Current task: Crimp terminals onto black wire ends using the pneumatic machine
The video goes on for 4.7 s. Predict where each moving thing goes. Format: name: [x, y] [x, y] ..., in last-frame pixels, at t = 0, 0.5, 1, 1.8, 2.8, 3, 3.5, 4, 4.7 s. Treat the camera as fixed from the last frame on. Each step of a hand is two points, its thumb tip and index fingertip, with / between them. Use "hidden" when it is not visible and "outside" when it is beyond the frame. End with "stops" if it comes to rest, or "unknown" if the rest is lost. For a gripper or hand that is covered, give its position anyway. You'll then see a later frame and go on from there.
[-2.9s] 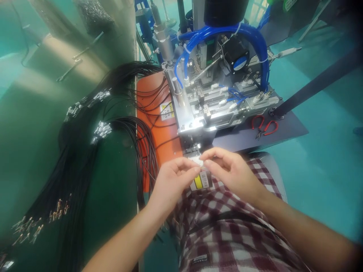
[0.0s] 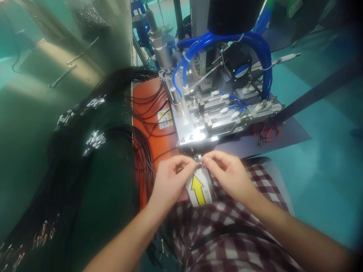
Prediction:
black wire with stripped end: [183, 165] [183, 165] [186, 161] stops
left hand: [200, 164]/[198, 169] [201, 163]/[199, 169] [192, 162]/[198, 161] [187, 165]/[196, 158] stops
right hand: [203, 159]/[202, 165] [201, 158]/[203, 168] [204, 152]/[207, 161] [204, 153]/[207, 161] [204, 154]/[206, 162] [205, 154]/[207, 162] [211, 153]/[212, 161] [204, 154]/[205, 160] [205, 154]/[206, 160]

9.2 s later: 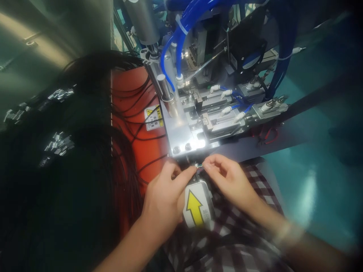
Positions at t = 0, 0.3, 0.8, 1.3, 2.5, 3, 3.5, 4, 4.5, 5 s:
right hand: [204, 165]/[204, 170] [203, 164]/[205, 172] [199, 167]/[204, 174] [197, 168]/[204, 176] [199, 168]/[204, 174] [199, 170]/[204, 174] [199, 172]/[204, 176] [202, 167]/[204, 173] stops

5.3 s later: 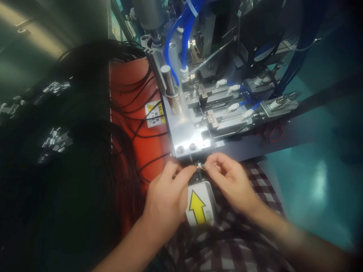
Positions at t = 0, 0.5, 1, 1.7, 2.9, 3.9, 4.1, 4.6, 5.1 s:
right hand: [206, 166]/[207, 171] [206, 167]/[208, 172] [207, 166]/[208, 172] [204, 172]/[206, 177] [208, 164]/[205, 162] [208, 160]/[206, 164] [200, 162]/[202, 167] [206, 163]/[205, 169] [209, 156]/[208, 167]

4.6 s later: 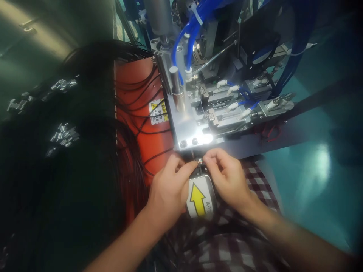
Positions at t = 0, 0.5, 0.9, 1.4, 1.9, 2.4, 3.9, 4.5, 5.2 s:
black wire with stripped end: [185, 164] [183, 164] [184, 164] [183, 165] [184, 164] [184, 165] [174, 171] [173, 172] [170, 173]
left hand: [187, 171]/[197, 165] [184, 172]/[196, 167] [183, 171]/[192, 165] [179, 173]/[191, 168] [177, 172]/[184, 172] [179, 173]/[182, 175] [152, 183]/[165, 175] stops
right hand: [206, 158]/[206, 164] [210, 152]/[208, 163] [205, 155]/[208, 167] [205, 157]/[209, 167] [206, 157]/[208, 168] [206, 157]/[208, 167] [208, 155]/[209, 167] [205, 157]/[208, 167] [215, 172]/[201, 167]

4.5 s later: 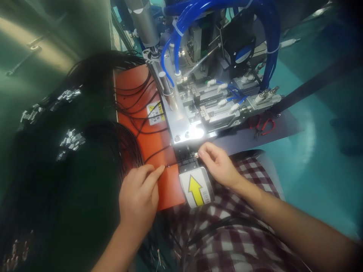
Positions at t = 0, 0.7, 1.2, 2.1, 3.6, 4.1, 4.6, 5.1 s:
black wire with stripped end: [171, 165] [169, 166] [166, 167] [160, 148] [158, 149] [160, 149] [159, 155] [159, 155]
black wire with stripped end: hidden hidden hidden hidden [176, 212] [188, 210] [192, 217] [189, 199]
left hand: [153, 177]/[164, 169] [151, 176]/[163, 170] [152, 176]/[161, 172] [150, 151]/[158, 151] [150, 151]/[157, 151] [149, 151]/[157, 153] [181, 197]/[188, 189] [202, 194]/[206, 205]
right hand: [200, 151]/[204, 160] [210, 164]/[197, 160] [230, 168]/[222, 166] [230, 202]/[225, 204] [202, 238]/[199, 234] [216, 221]/[213, 210] [216, 215]/[210, 209] [220, 189]/[212, 188]

